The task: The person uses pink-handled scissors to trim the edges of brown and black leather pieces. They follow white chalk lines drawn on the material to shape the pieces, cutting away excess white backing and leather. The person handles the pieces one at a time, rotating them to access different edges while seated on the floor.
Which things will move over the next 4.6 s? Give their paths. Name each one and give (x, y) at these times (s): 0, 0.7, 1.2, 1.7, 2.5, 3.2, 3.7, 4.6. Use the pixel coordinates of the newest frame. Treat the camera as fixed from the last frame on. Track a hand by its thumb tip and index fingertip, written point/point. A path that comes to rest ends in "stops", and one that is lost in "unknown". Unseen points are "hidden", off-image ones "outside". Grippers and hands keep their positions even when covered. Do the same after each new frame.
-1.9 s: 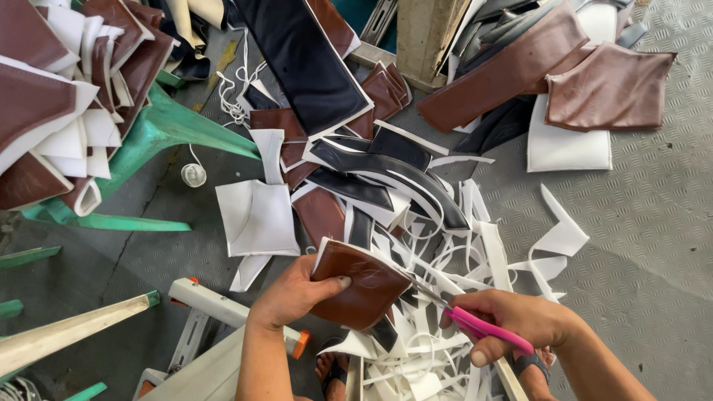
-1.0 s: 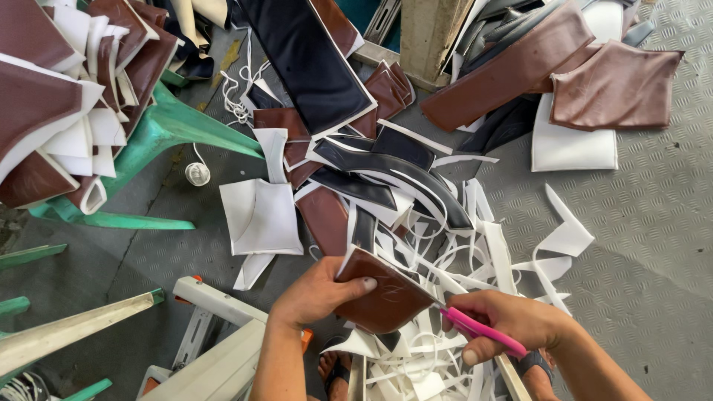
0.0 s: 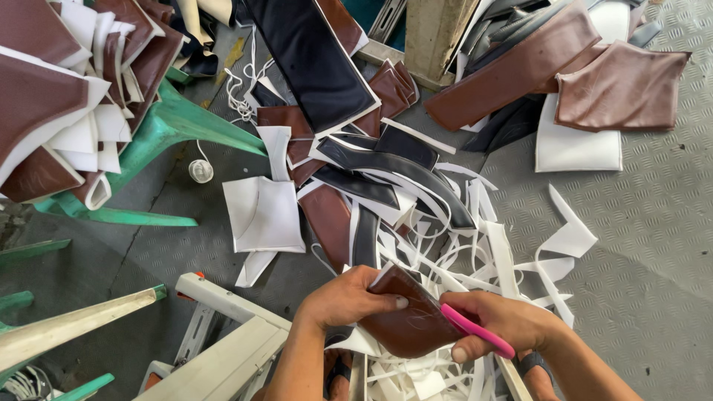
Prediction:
pink-handled scissors: (448, 312) (446, 312) (446, 279) (491, 274) (436, 308) (440, 299) (447, 297) (447, 293)
long brown leather piece: (405, 314) (404, 316) (420, 315) (432, 244) (323, 227) (343, 230) (354, 230) (353, 227)
left hand: (403, 304)/(406, 299) (404, 306)/(412, 299) (427, 305)/(428, 288) (376, 240)/(406, 228) (302, 221)/(299, 204) (320, 230)/(321, 210) (345, 237)/(347, 217) (343, 232)/(342, 210)
right hand: (454, 363)/(448, 333) (453, 357)/(445, 332) (436, 318)/(429, 278) (441, 296)/(446, 263) (438, 348)/(425, 325) (440, 340)/(431, 318) (447, 340)/(420, 302) (445, 330)/(432, 307)

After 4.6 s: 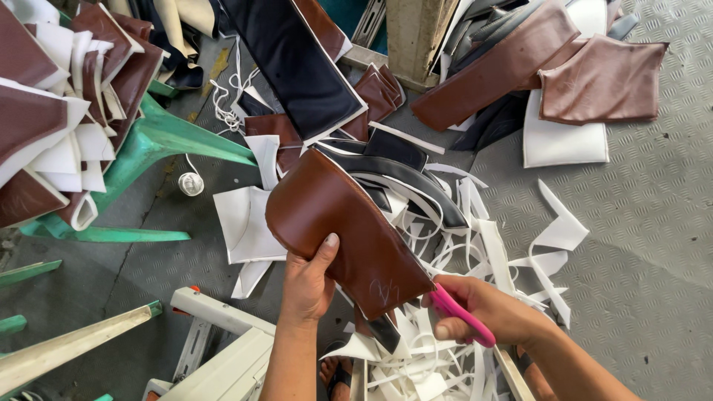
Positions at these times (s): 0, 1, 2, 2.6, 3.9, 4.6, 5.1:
pink-handled scissors: (439, 293) (454, 259) (432, 306) (436, 301) (442, 289) (444, 288) (439, 293)
long brown leather piece: (343, 232) (383, 248) (317, 221) (337, 234) (387, 255) (397, 268) (390, 263)
left hand: (333, 237)/(331, 215) (370, 262)/(371, 239) (304, 232)/(299, 214) (320, 235)/(319, 217) (364, 248)/(361, 224) (364, 253)/(362, 227) (360, 248)/(360, 227)
right hand: (437, 330)/(426, 308) (432, 302)/(425, 270) (421, 340)/(414, 325) (431, 338)/(414, 318) (439, 326)/(407, 298) (431, 329)/(408, 298) (435, 333)/(406, 300)

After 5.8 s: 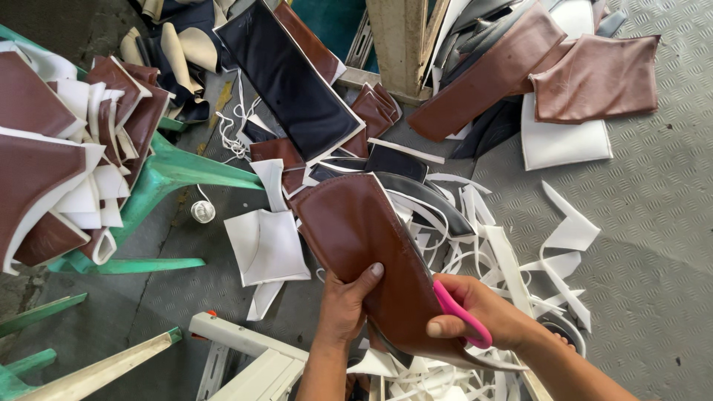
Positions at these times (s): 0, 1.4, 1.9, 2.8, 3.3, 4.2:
pink-handled scissors: (441, 292) (483, 237) (618, 222) (595, 250) (469, 297) (432, 303)
long brown leather piece: (384, 273) (390, 281) (461, 299) (521, 115) stops
curved black leather piece: hidden hidden (358, 295) (361, 296) (336, 277) (325, 248)
left hand: (378, 267)/(377, 247) (396, 275)/(397, 269) (473, 303)/(474, 295) (374, 310)/(360, 320) (302, 264)/(293, 246) (319, 246)/(303, 224)
right hand: (433, 330)/(407, 299) (463, 260)/(455, 245) (563, 230)/(591, 215) (553, 274)/(564, 248) (457, 324)/(456, 313) (422, 336)/(422, 316)

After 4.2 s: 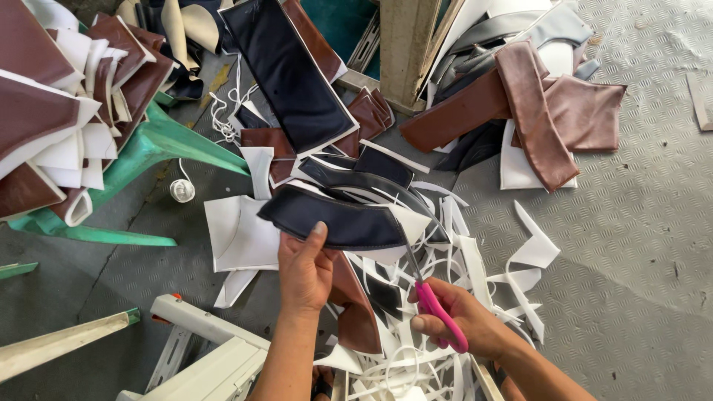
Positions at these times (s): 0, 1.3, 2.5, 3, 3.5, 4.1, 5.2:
pink-handled scissors: (424, 292) (425, 286) (421, 316) (419, 314) (419, 310) (425, 305) (435, 292)
curved black leather piece: (336, 223) (350, 221) (344, 241) (349, 245) (352, 242) (370, 246) (390, 248)
left hand: (322, 226)/(307, 204) (345, 234)/(330, 211) (333, 254)/(334, 221) (338, 256)/(340, 228) (343, 245)/(341, 223) (368, 249)/(365, 230) (394, 265)/(392, 244)
right hand: (414, 321)/(412, 305) (414, 313)/(412, 303) (428, 350)/(410, 331) (428, 350)/(410, 331) (414, 346)/(412, 328) (422, 338)/(417, 321) (430, 320)/(407, 302)

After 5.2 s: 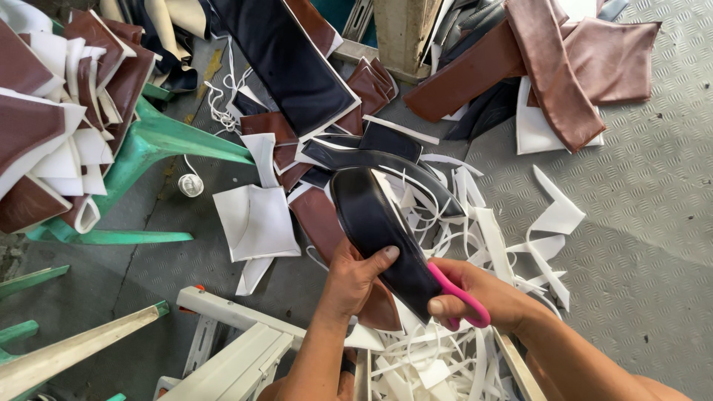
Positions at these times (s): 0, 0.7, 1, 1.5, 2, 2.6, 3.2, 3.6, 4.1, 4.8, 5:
pink-handled scissors: (438, 276) (442, 287) (434, 279) (437, 273) (436, 289) (429, 281) (432, 276) (432, 284) (427, 281) (430, 278) (426, 288)
curved black leather piece: (382, 236) (383, 248) (378, 237) (401, 259) (388, 270) (386, 251) (392, 255) (394, 274) (378, 244) (388, 258) (381, 269)
left hand: (394, 250)/(391, 228) (365, 228)/(369, 213) (382, 237)/(385, 228) (398, 245)/(400, 235) (343, 219)/(357, 208) (366, 230)/(364, 214) (381, 236)/(383, 224) (349, 222)/(359, 211) (370, 231)/(370, 213) (364, 231)/(375, 222) (354, 224)/(351, 201)
right hand: (430, 307)/(410, 287) (438, 325)/(419, 306) (424, 312)/(408, 289) (426, 306)/(409, 281) (431, 336)/(430, 313) (418, 319)/(409, 294) (419, 311)/(406, 283) (420, 324)/(413, 300) (412, 317)/(405, 294) (413, 315)/(406, 293) (415, 327)/(402, 301)

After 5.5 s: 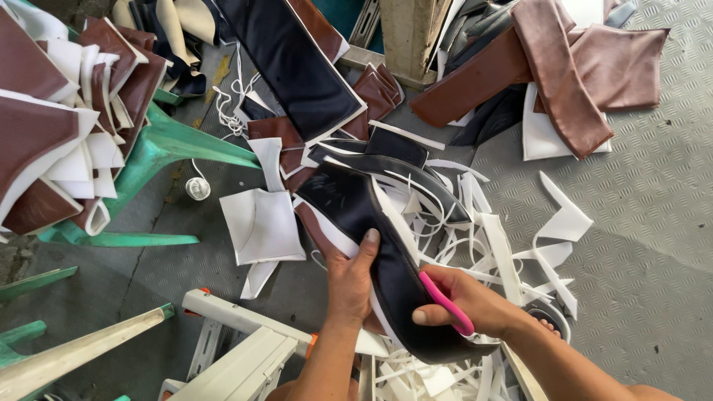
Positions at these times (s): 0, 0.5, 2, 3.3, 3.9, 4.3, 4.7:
curved black leather piece: (384, 258) (385, 255) (381, 235) (379, 244) (359, 232) (355, 212) (356, 210)
left hand: (375, 234)/(368, 213) (363, 234)/(371, 221) (384, 238)/(384, 225) (384, 241)/(384, 227) (370, 241)/(363, 214) (378, 246)/(371, 219) (378, 246)/(370, 216)
right hand: (415, 319)/(405, 295) (411, 322)/(410, 301) (422, 307)/(406, 281) (422, 308)/(397, 271) (441, 325)/(419, 312) (432, 314)/(419, 296) (446, 317)/(420, 302)

